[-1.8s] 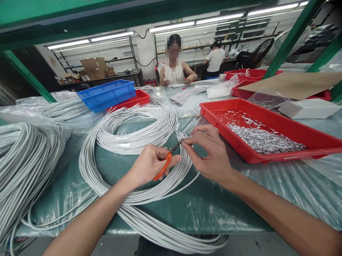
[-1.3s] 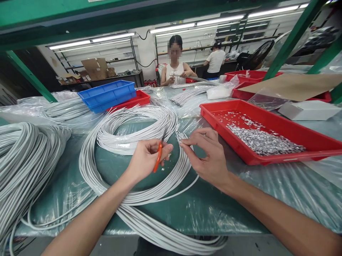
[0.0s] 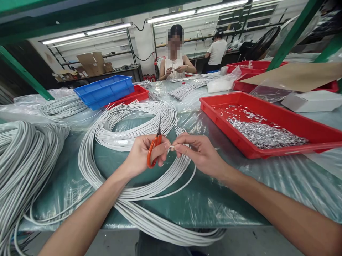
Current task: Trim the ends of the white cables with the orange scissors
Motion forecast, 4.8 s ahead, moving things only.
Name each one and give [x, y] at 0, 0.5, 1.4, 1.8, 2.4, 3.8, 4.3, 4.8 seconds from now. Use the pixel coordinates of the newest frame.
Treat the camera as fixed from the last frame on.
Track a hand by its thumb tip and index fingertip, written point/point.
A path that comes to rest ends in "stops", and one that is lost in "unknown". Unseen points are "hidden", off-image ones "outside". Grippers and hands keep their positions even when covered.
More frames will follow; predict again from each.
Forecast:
orange-handled scissors: [157, 144] [158, 145] [154, 150] [158, 142] [160, 146] [155, 144] stops
single white cable: [181, 188] [180, 189] [176, 191] [179, 189] [178, 189] [170, 206] [223, 254] [223, 254]
left hand: [174, 146]/[164, 157] [173, 146]/[169, 151] [170, 150]/[158, 161] [171, 142]/[169, 142] [175, 145]/[171, 150] [155, 148]/[151, 152] [156, 147]/[153, 152] [155, 145]/[149, 149]
right hand: [174, 145]/[174, 153] [174, 144]/[174, 154] [173, 152]/[170, 156] [175, 143]/[176, 151] [174, 142]/[175, 146] [192, 139]/[200, 133] unknown

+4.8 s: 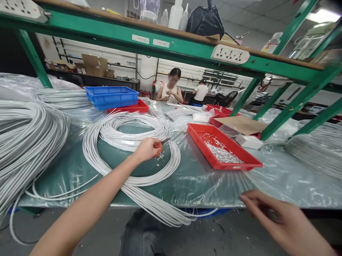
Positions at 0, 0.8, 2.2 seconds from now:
orange-handled scissors: [159, 147] [156, 140] [158, 141]
right hand: [249, 203]/[254, 203] [161, 151]/[158, 152] [158, 154]/[162, 153]

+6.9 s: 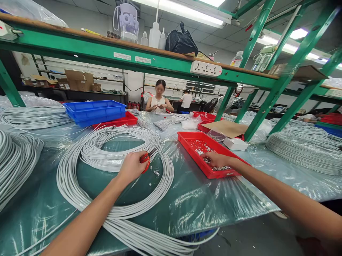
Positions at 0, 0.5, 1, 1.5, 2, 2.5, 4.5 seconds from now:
bunch of small white and silver scraps: [216, 164] [212, 159] [217, 163] [217, 165] [217, 158] [216, 159] [216, 163]
right hand: [211, 166]/[200, 163] [201, 145]/[202, 145] [204, 162]/[200, 154] [214, 170]/[208, 168] [210, 156]/[217, 157] [209, 155]/[212, 157] [214, 173]/[208, 169]

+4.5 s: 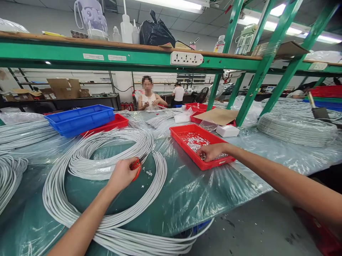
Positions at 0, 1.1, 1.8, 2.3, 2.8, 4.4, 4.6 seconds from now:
right hand: [206, 164]/[201, 160] [203, 146]/[205, 144] unknown

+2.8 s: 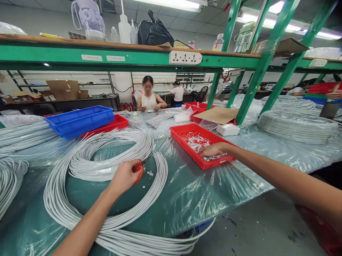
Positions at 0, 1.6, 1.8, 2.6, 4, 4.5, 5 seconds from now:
right hand: [198, 157]/[198, 156] [199, 131]/[197, 134] [204, 127]/[200, 135] unknown

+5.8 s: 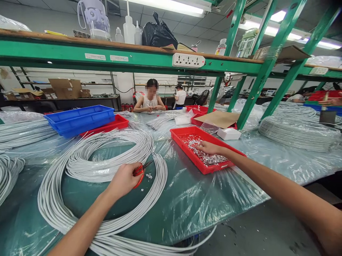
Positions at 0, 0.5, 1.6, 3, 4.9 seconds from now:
right hand: [193, 146]/[199, 152] [197, 141]/[198, 140] unknown

